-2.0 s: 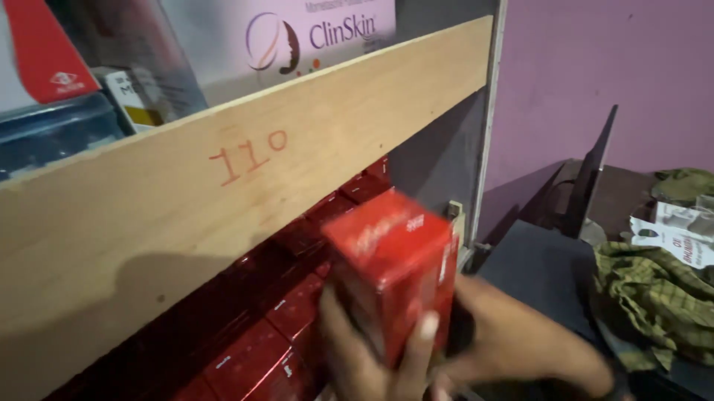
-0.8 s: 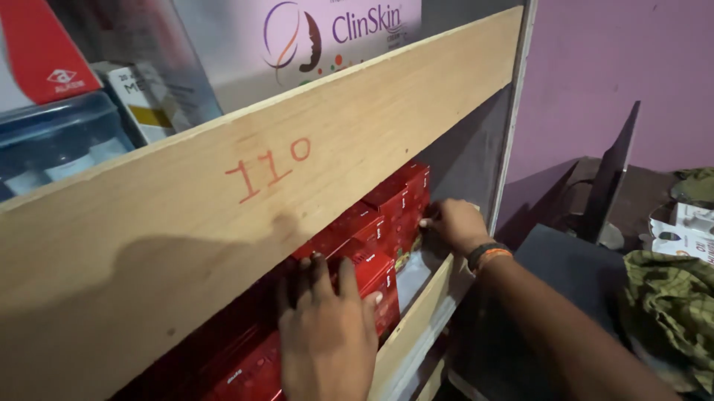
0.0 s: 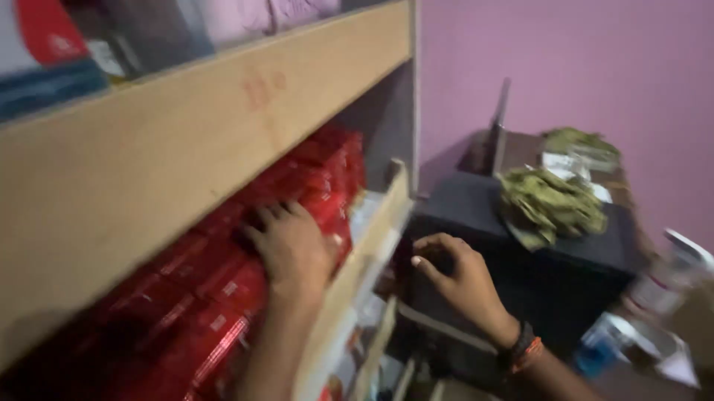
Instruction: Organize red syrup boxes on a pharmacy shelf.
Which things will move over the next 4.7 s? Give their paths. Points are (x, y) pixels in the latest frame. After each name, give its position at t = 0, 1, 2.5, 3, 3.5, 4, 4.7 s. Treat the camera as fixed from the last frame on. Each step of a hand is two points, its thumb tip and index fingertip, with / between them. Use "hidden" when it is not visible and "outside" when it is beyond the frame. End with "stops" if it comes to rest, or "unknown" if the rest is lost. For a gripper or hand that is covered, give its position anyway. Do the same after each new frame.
left hand: (335, 240)/(284, 201) outside unknown

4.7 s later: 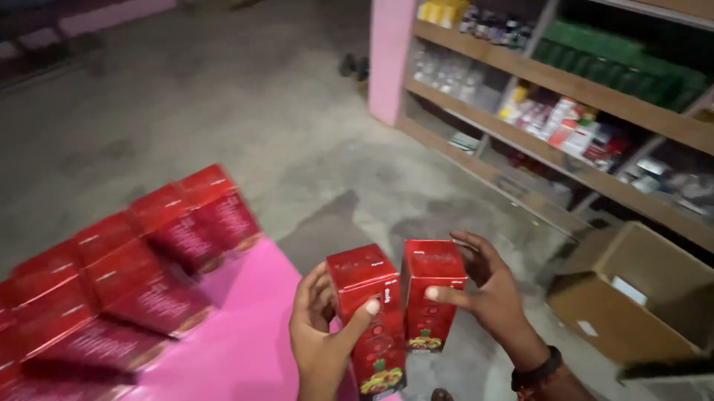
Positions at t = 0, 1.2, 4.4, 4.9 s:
red iglobin syrup box: (431, 292) (650, 149) outside outside
red iglobin syrup box: (370, 317) (614, 105) hidden hidden
left hand: (374, 304)/(329, 261) (593, 149)/(582, 110) unknown
right hand: (432, 292)/(452, 233) (629, 174)/(683, 150) outside outside

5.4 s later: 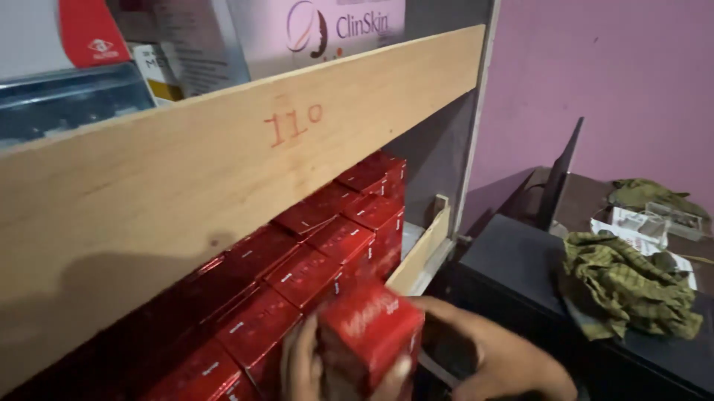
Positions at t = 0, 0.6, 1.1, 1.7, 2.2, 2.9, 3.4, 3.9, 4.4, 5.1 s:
red iglobin syrup box: (370, 336) (506, 193) (411, 188) (410, 186) (422, 205) (418, 230) hidden hidden hidden hidden
right hand: (447, 396)/(401, 299) (483, 231)/(494, 195) (425, 212)/(423, 185) (424, 222)/(426, 208) (424, 231)/(425, 223) outside outside unknown

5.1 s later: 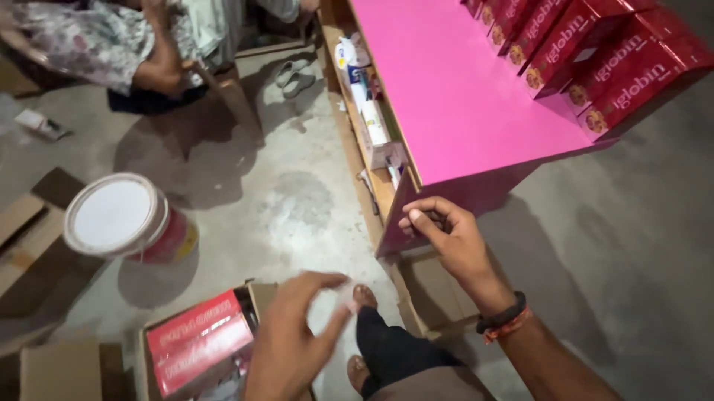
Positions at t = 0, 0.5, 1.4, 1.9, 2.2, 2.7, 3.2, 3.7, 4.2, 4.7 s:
red iglobin syrup box: (570, 48) (570, 48) (570, 48) (620, 99) (596, 110) (581, 139) (515, 173) (490, 271) outside outside
red iglobin syrup box: (538, 31) (538, 31) (538, 31) (538, 31) (621, 55) (548, 82) (491, 122) (517, 170) (549, 324) outside
left hand: (352, 302)/(341, 275) (334, 275)/(331, 267) (493, 42)/(498, 27) (605, 22)/outside (604, 35)/(650, 7) (550, 65)/(599, 13) (483, 117)/(539, 79) (491, 162)/(581, 132) (526, 313)/(669, 343) outside
right hand: (415, 214)/(407, 211) (446, 101)/(439, 99) (632, 28)/outside (601, 91)/(666, 41) (595, 88)/(664, 49) (560, 107)/(635, 98) (496, 132)/(565, 163) (472, 228)/(533, 299) (463, 388)/outside outside

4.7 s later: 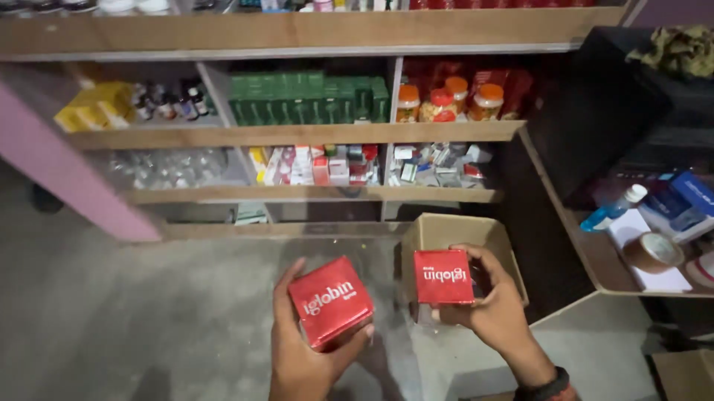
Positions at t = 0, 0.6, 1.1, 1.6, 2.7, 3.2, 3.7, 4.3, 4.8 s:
red iglobin syrup box: (442, 281) (428, 171) (486, 61) outside outside outside outside stops
red iglobin syrup box: (331, 303) (339, 157) (359, 70) (391, 13) (416, 43) outside outside outside outside
left hand: (367, 330)/(297, 257) (360, 173)/(327, 132) (372, 80)/(354, 48) (400, 20)/outside (406, 7)/(412, 17) outside outside outside outside
right hand: (434, 312)/(451, 250) (417, 179)/(437, 142) (470, 67)/(498, 30) outside (580, 1)/outside outside outside outside outside

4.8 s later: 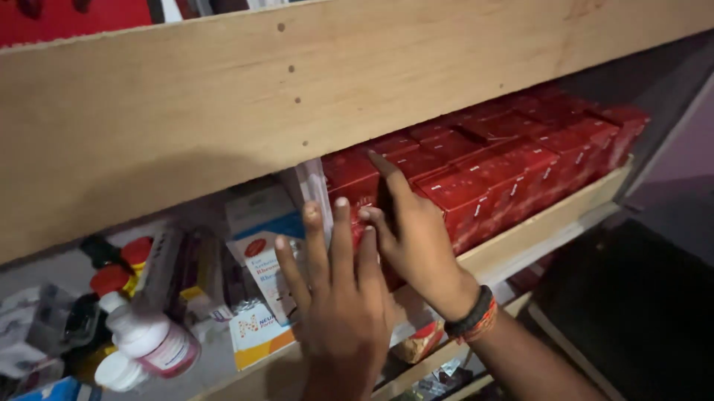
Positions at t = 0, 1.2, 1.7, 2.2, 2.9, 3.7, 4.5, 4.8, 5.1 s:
left hand: (372, 268)/(363, 227) outside unknown
right hand: (364, 212)/(373, 150) outside unknown

